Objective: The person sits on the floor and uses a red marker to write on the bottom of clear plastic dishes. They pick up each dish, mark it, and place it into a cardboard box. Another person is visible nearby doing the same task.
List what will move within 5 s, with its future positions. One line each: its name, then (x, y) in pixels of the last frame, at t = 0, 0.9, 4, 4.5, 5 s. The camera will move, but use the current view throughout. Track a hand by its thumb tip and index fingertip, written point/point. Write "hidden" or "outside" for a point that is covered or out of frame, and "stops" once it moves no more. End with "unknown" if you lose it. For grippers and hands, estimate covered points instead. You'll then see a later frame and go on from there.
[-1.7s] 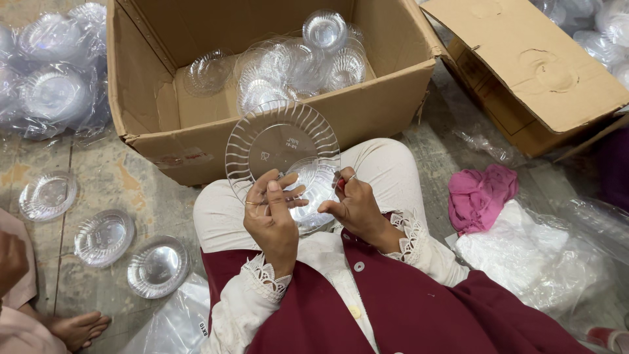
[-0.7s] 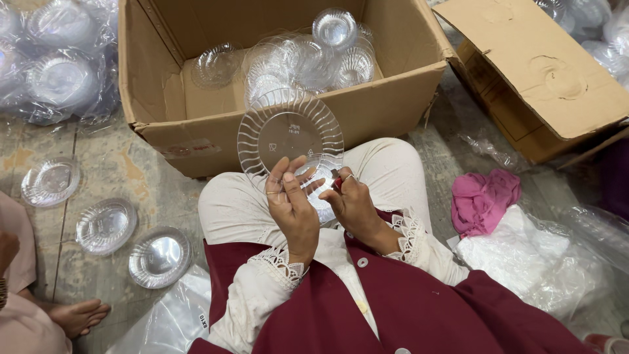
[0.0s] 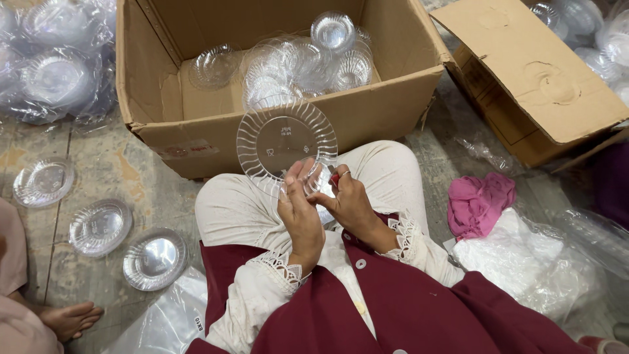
red-handled cutter (marker-like tool): (334, 179) (362, 159) outside outside (496, 185)
clear fluted plastic plate: (287, 148) (303, 144) hidden hidden (326, 136)
right hand: (309, 198)/(333, 178) (341, 151)/(344, 155) outside outside (506, 192)/(479, 187)

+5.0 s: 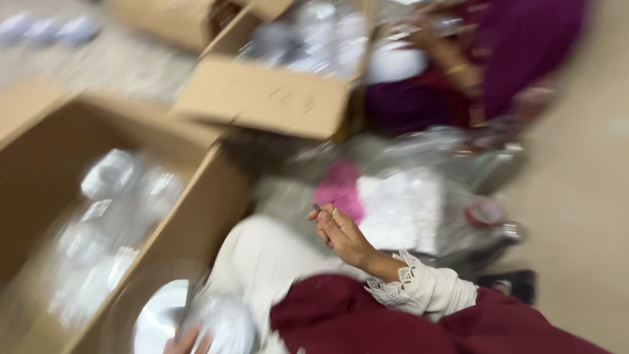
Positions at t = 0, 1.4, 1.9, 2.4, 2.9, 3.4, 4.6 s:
red-handled cutter (marker-like tool): (318, 210) (229, 323) (227, 336) (252, 282) (252, 300) (252, 299) (245, 294)
clear fluted plastic plate: (157, 313) (175, 322) (169, 323) (197, 336) (224, 333) (205, 313) outside
left hand: (194, 327)/(189, 310) outside outside outside outside outside outside
right hand: (326, 212)/(312, 219) outside/(235, 319) outside/(227, 333) (241, 299)/(250, 295) (239, 320)/(241, 322) (234, 315)/(237, 316) (231, 311)/(236, 303)

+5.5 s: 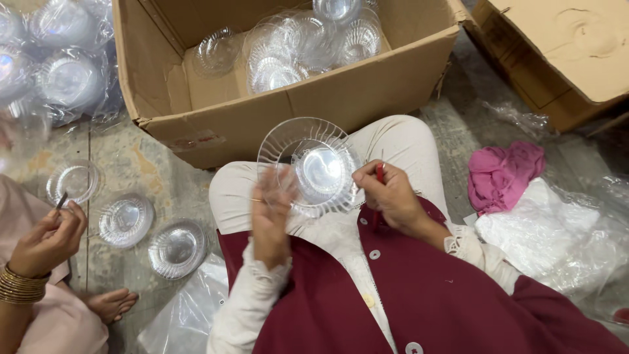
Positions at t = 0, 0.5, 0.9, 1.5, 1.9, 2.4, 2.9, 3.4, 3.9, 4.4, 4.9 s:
red-handled cutter (marker-like tool): (378, 182) (383, 178) (367, 177) (364, 182) (365, 184) (363, 183) (360, 180) (352, 182) (347, 182) (343, 179) (334, 181)
clear fluted plastic plate: (307, 167) (298, 191) (301, 196) (298, 191) (299, 189) (298, 175) (297, 166) (292, 158) (286, 156) (283, 153) (284, 149)
left hand: (282, 189)/(277, 169) (282, 207)/(289, 197) (287, 211)/(292, 200) (282, 206)/(289, 196) (285, 204)/(293, 195) (288, 197)/(292, 186) (292, 190)/(294, 178) (295, 183)/(292, 170) (297, 182)/(291, 167) (295, 178)/(290, 163) (292, 170)/(289, 158)
right hand: (355, 177)/(356, 182) (363, 219)/(369, 164) (361, 228)/(366, 178) (359, 217)/(362, 184) (359, 219)/(367, 188) (350, 221)/(364, 185) (344, 217)/(362, 184) (336, 211)/(352, 181) (334, 199)/(344, 182) (324, 199)/(341, 170) (321, 190)/(333, 184)

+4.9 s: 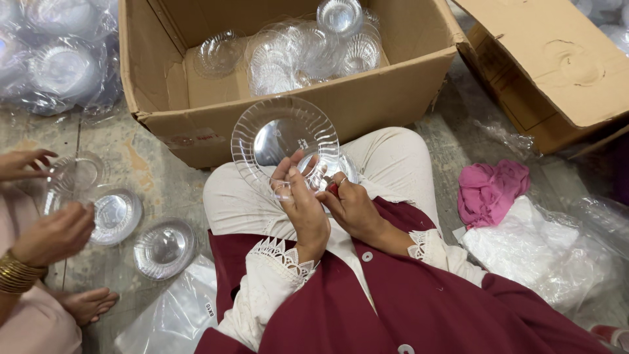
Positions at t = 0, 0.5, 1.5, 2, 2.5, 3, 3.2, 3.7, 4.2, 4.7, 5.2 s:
red-handled cutter (marker-like tool): (332, 186) (367, 157) (353, 182) (353, 182) (346, 188) (343, 186) (340, 185) (341, 179) (341, 182) (332, 182) (367, 147)
clear fluted plastic plate: (285, 151) (306, 175) (293, 180) (294, 179) (290, 175) (286, 169) (283, 166) (285, 163) (285, 155) (280, 150) (303, 146)
left hand: (292, 173)/(290, 161) (284, 186)/(292, 176) (280, 194)/(288, 188) (280, 195)/(287, 187) (278, 195)/(284, 185) (280, 190)/(284, 178) (281, 188)/(285, 176) (285, 185)/(286, 171) (289, 182)/(290, 166) (288, 176)/(286, 159) (286, 172)/(283, 151)
right hand: (319, 194)/(331, 189) (354, 158)/(352, 161) (348, 216)/(353, 189) (343, 218)/(350, 190) (332, 216)/(343, 191) (325, 217)/(339, 183) (321, 214)/(337, 182) (321, 209)/(339, 177) (319, 207)/(338, 176) (317, 192)/(331, 183) (347, 144)/(350, 151)

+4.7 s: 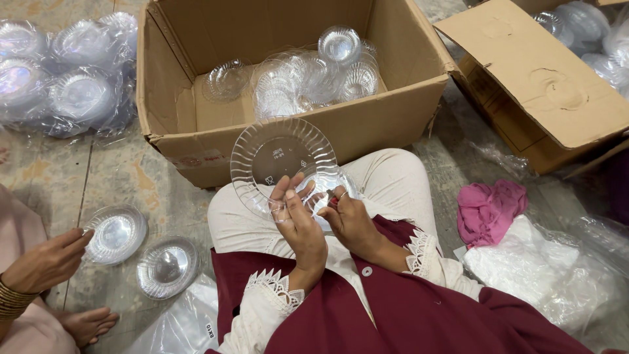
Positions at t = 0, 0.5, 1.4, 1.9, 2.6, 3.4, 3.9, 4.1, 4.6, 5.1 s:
red-handled cutter (marker-like tool): (333, 201) (365, 167) (351, 190) (347, 192) (336, 207) (351, 194) (330, 202) (348, 189) (353, 192) (325, 201)
clear fluted plastic plate: (283, 170) (305, 167) (294, 193) (287, 196) (274, 196) (292, 183) (265, 181) (287, 169) (297, 177) (273, 185)
left hand: (291, 194)/(289, 178) (289, 190)/(287, 171) (277, 200)/(285, 195) (275, 202)/(281, 197) (270, 207)/(273, 200) (282, 198)/(288, 191) (272, 200)/(271, 190) (296, 198)/(304, 198) (302, 201)/(318, 202) (284, 205)/(298, 198)
right hand: (318, 209)/(332, 202) (347, 164)/(350, 171) (344, 231)/(349, 192) (333, 238)/(348, 200) (322, 238)/(335, 209) (336, 224)/(350, 198) (315, 220)/(327, 200) (326, 218)/(338, 184) (338, 220)/(350, 192) (307, 226)/(324, 204)

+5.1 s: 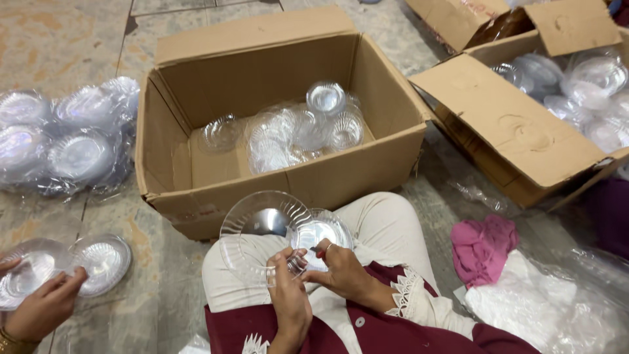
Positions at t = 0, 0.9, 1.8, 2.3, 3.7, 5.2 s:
red-handled cutter (marker-like tool): (319, 253) (305, 260) (398, 214) stops
clear fluted plastic plate: (267, 237) (248, 238) (169, 304) stops
left hand: (279, 259)/(293, 250) (255, 247)/(266, 241) (72, 246)/(73, 243) (92, 261)/(93, 257) (94, 266)/(106, 254) (83, 273)/(88, 266)
right hand: (303, 280)/(319, 255) (296, 266)/(306, 261) (382, 212)/(397, 214) (385, 213)/(399, 218) (383, 210)/(396, 213) (381, 210)/(396, 213)

